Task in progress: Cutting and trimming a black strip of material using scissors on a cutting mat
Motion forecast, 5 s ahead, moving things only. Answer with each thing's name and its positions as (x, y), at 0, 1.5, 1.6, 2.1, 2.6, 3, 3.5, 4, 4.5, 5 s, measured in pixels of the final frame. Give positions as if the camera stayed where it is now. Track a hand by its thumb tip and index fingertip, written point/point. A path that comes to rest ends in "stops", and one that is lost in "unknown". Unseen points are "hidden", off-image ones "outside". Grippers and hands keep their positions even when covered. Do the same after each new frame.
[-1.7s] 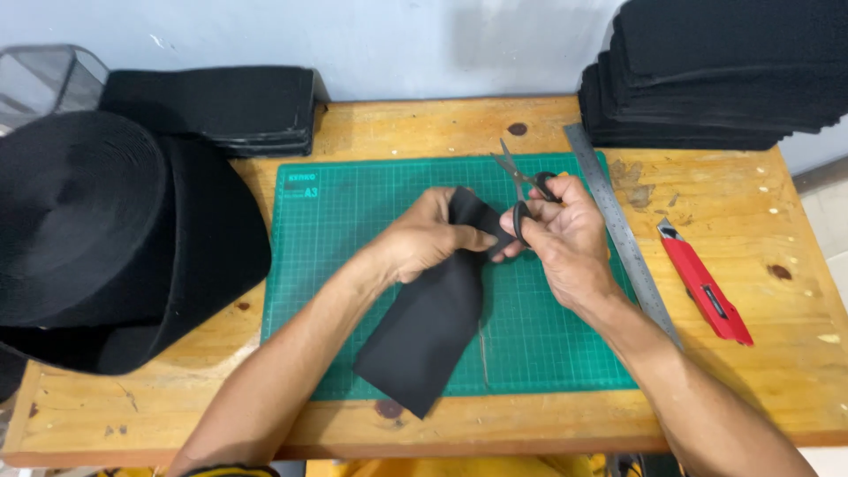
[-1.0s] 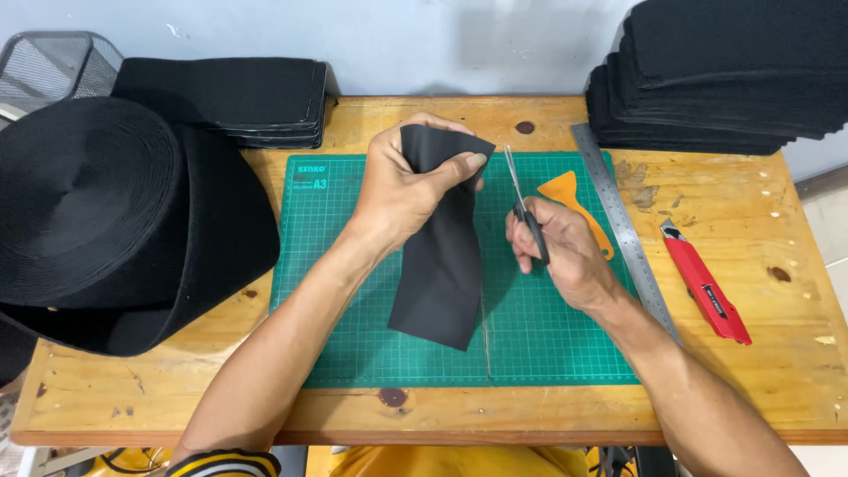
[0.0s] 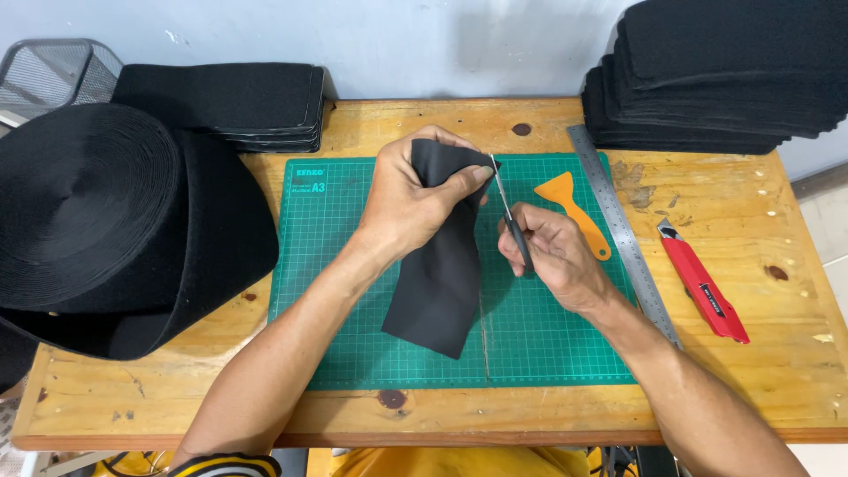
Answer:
black fabric strip: (440, 252) (472, 271) (472, 271) (473, 273) (473, 274) (472, 273) (469, 270) (467, 266) (461, 264) (447, 264)
left hand: (493, 174)/(492, 157) (493, 180)/(484, 161) (492, 180)/(484, 161) (505, 186)/(496, 166) (515, 188)/(508, 171) (515, 192)/(510, 174) (515, 191)/(509, 169) (510, 186)/(506, 165) (501, 185)/(500, 161) (497, 191)/(498, 165)
right hand: (496, 237)/(506, 253) (491, 233)/(503, 256) (492, 232)/(504, 256) (494, 232)/(506, 253) (490, 235)/(501, 252) (493, 236)/(496, 246) (495, 244)/(496, 236) (493, 241)/(491, 236) (490, 251)/(487, 250) (492, 256)/(492, 271)

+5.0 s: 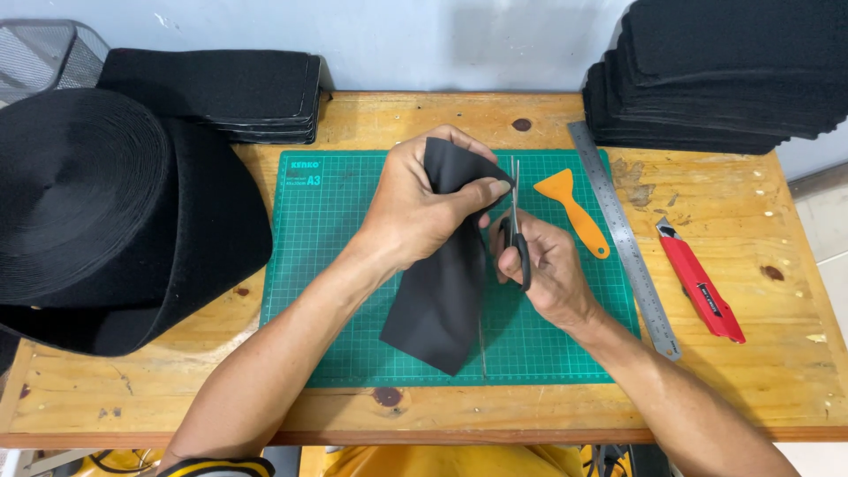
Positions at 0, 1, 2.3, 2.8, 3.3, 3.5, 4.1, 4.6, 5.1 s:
black fabric strip: (448, 261) (436, 260) (410, 253) (411, 256) (405, 254) (405, 254) (411, 257) (408, 255) (428, 252)
black-handled scissors: (515, 223) (511, 224) (498, 232) (498, 232) (494, 233) (493, 234) (498, 233) (494, 232) (518, 212)
left hand: (500, 186)/(502, 159) (496, 185)/(492, 162) (475, 192)/(479, 167) (477, 196)/(480, 171) (472, 198)/(479, 172) (471, 198)/(480, 172) (476, 199)/(482, 175) (473, 196)/(477, 173) (481, 183)/(482, 159)
right hand: (495, 253)/(493, 268) (492, 253)/(490, 269) (480, 265)/(492, 281) (484, 264)/(491, 280) (480, 268)/(490, 284) (479, 267)/(490, 284) (486, 266)/(488, 278) (480, 263)/(490, 280) (502, 235)/(506, 259)

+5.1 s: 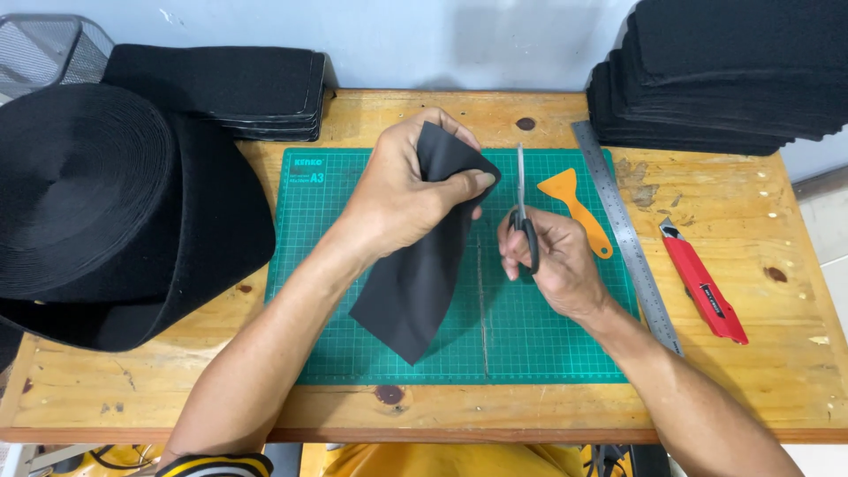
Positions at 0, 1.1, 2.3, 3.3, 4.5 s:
black fabric strip: (432, 249) (425, 252) (416, 248) (451, 241) (425, 244)
black-handled scissors: (522, 211) (511, 227) (504, 229) (542, 197) (509, 221)
left hand: (486, 180)/(487, 156) (487, 191)/(483, 159) (479, 187)/(476, 157) (503, 162)/(483, 139) (479, 180)/(467, 141)
right hand: (506, 233)/(509, 257) (502, 257)/(500, 269) (489, 257)/(501, 277) (527, 213)/(520, 240) (494, 251)/(511, 272)

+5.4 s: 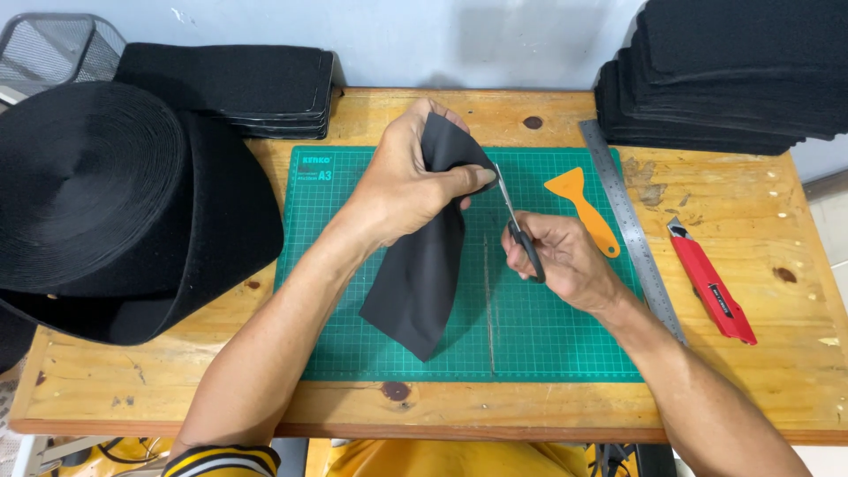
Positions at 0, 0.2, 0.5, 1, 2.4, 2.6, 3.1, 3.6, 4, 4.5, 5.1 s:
black fabric strip: (429, 241) (428, 241) (429, 241) (443, 237) (479, 254) (478, 254) (480, 257) (480, 256) (466, 247) (467, 250) (475, 270)
black-handled scissors: (514, 220) (513, 220) (513, 221) (526, 209) (527, 211) (525, 210) (525, 211) (526, 211) (540, 201) (525, 211) (585, 164)
left hand: (487, 176)/(477, 142) (483, 176)/(474, 141) (485, 176)/(475, 142) (487, 160)/(469, 129) (521, 166)/(503, 147) (510, 164)/(496, 146) (504, 166)/(490, 149) (513, 169)/(499, 150) (503, 163)/(489, 143) (503, 164)/(489, 145) (524, 211)/(504, 179)
right hand: (498, 251)/(519, 273) (497, 251)/(520, 274) (498, 251)/(518, 273) (511, 228)/(516, 252) (508, 230)/(516, 251) (507, 231)/(519, 254) (510, 233)/(518, 254) (509, 233)/(514, 254) (522, 218)/(525, 242) (505, 228)/(521, 252) (553, 189)/(579, 166)

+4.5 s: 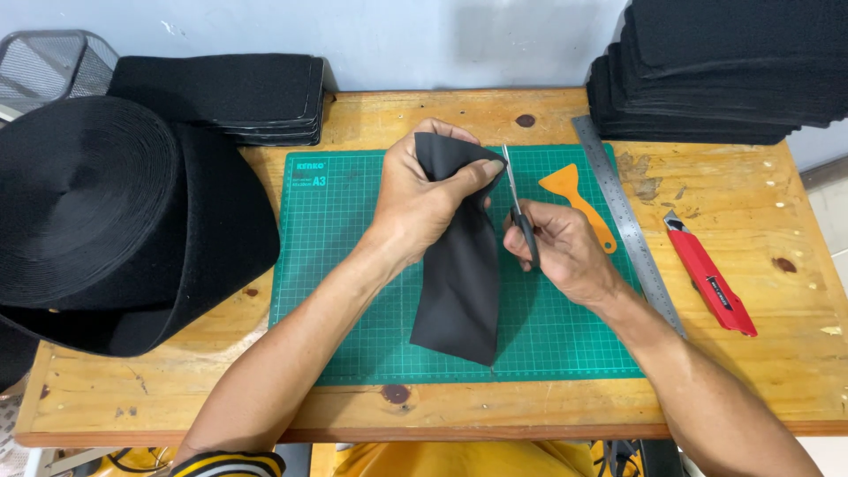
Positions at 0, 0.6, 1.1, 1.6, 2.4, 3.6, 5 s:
black fabric strip: (461, 250) (471, 271) (474, 269) (442, 264) (475, 226) (465, 217) (462, 223)
black-handled scissors: (518, 209) (576, 161) (630, 140) (532, 191) (579, 172) (541, 193) (518, 208)
left hand: (493, 164)/(479, 145) (517, 210)/(496, 178) (514, 199)/(495, 180) (490, 181)/(490, 174) (517, 190)/(485, 160) (490, 169)/(496, 168) (493, 166)/(503, 175)
right hand: (498, 227)/(516, 251) (546, 187)/(571, 163) (590, 157)/(606, 139) (512, 224)/(537, 195) (545, 193)/(575, 173) (517, 212)/(524, 213) (502, 228)/(512, 251)

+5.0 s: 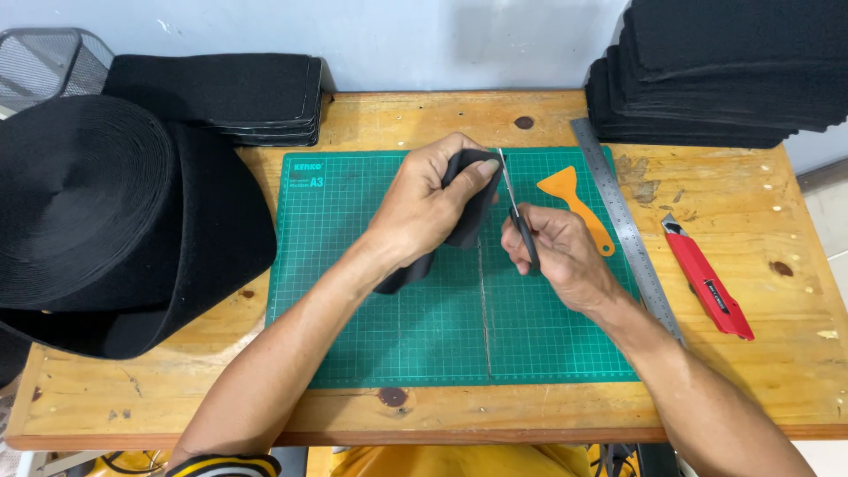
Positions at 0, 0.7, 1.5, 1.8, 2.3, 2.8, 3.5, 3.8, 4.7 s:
black fabric strip: (460, 225) (475, 242) (478, 244) (479, 247) (475, 246) (461, 244) (456, 245) (450, 243) (436, 243)
left hand: (491, 168)/(501, 178) (496, 171)/(506, 175) (502, 177)/(515, 180) (505, 180)/(519, 183) (505, 180)/(519, 185) (501, 189)/(516, 193) (493, 184)/(507, 190) (490, 183)/(501, 189) (482, 185)/(492, 199)
right hand: (500, 231)/(509, 253) (503, 230)/(506, 259) (501, 233)/(505, 259) (501, 234)/(503, 261) (504, 236)/(501, 259) (500, 239)/(498, 260) (504, 241)/(503, 260) (498, 244)/(504, 266) (497, 254)/(504, 279)

